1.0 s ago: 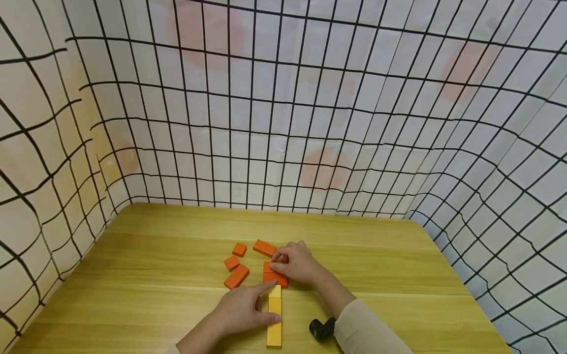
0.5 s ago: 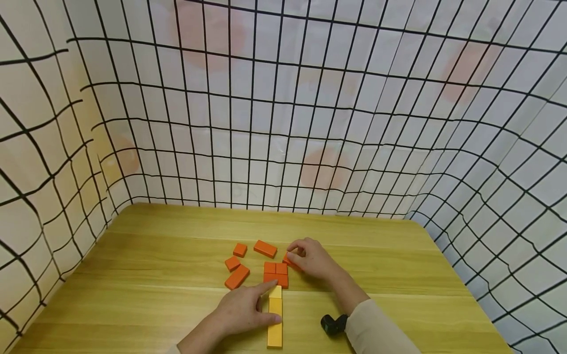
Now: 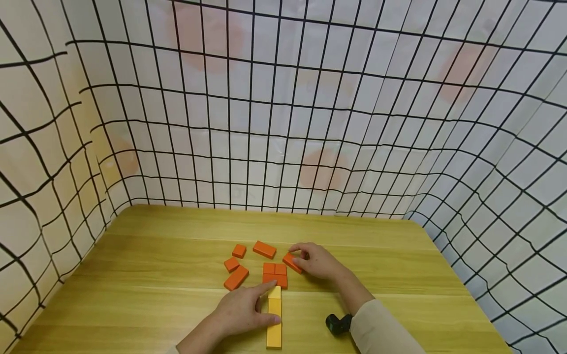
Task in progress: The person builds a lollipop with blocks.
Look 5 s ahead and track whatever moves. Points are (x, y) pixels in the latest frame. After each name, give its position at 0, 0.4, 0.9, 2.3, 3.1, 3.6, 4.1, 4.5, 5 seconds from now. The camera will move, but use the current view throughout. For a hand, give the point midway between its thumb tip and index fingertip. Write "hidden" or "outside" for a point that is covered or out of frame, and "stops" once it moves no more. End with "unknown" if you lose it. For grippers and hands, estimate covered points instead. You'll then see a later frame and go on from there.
right hand: (293, 255) (294, 255) (300, 258) (300, 265) (297, 262) stops

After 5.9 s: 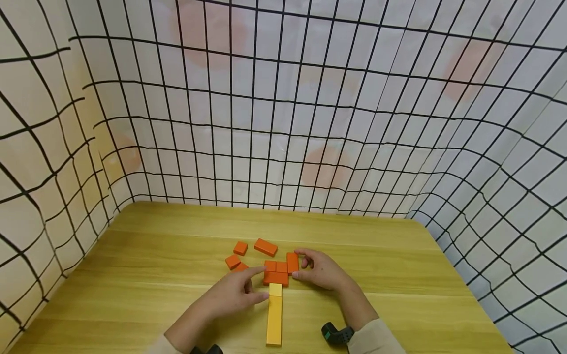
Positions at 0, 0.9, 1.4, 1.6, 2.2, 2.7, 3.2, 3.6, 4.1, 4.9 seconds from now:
orange rectangular block: (240, 268) (239, 275) (239, 275) (241, 275) (247, 273) (256, 266) (259, 262) stops
left hand: (273, 279) (245, 267) (243, 269) (245, 270) (253, 268) (261, 262) (264, 257) stops

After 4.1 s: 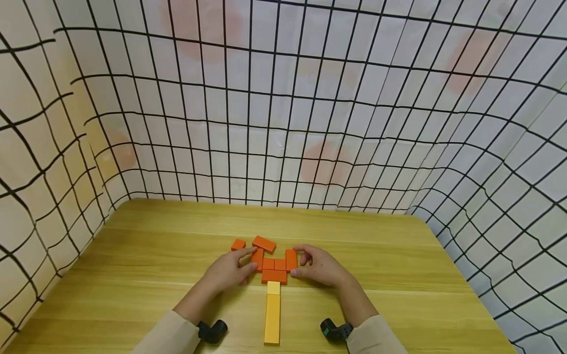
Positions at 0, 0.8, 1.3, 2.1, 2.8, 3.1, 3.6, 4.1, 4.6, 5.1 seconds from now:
left hand: (262, 255) (263, 255) (263, 255) (262, 255) (234, 256) (235, 267) (237, 261) (237, 264) (236, 264) (245, 260)

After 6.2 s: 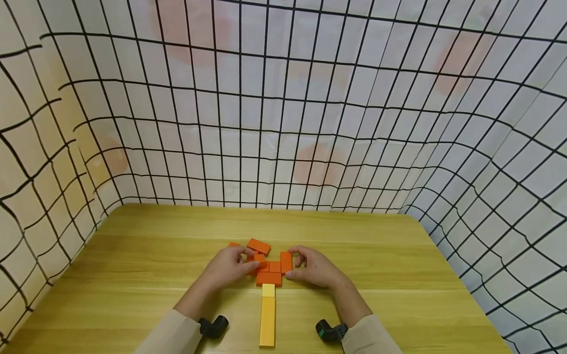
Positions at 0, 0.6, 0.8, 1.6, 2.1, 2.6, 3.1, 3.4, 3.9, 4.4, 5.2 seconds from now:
small orange square block: (260, 259) (265, 257) (267, 255) (274, 254) stops
left hand: (262, 260) (268, 257) (270, 256) (276, 252) (278, 254) (278, 255) (278, 255) (278, 254) (272, 254) (269, 258) (260, 257)

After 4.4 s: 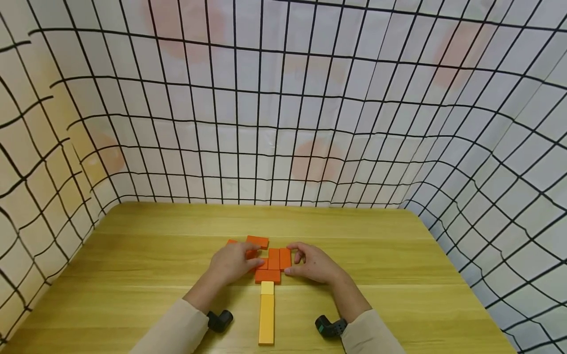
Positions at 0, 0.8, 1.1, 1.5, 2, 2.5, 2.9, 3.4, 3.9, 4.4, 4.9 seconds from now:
left hand: (267, 255) (259, 254) (259, 254) (259, 255) (253, 251) (239, 246) (237, 245) (234, 249) stops

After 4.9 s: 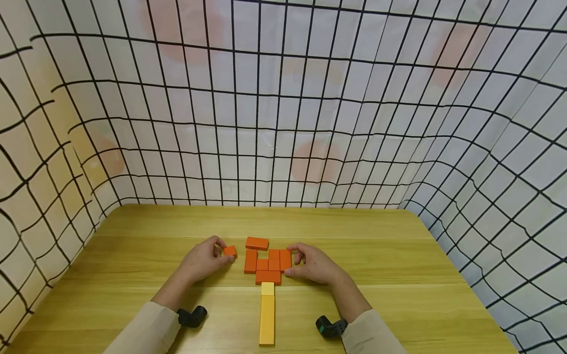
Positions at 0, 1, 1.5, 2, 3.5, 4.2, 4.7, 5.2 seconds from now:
small orange square block: (229, 253) (255, 251) (264, 252) stops
left hand: (234, 254) (258, 252) (268, 252) (268, 252) (256, 255) stops

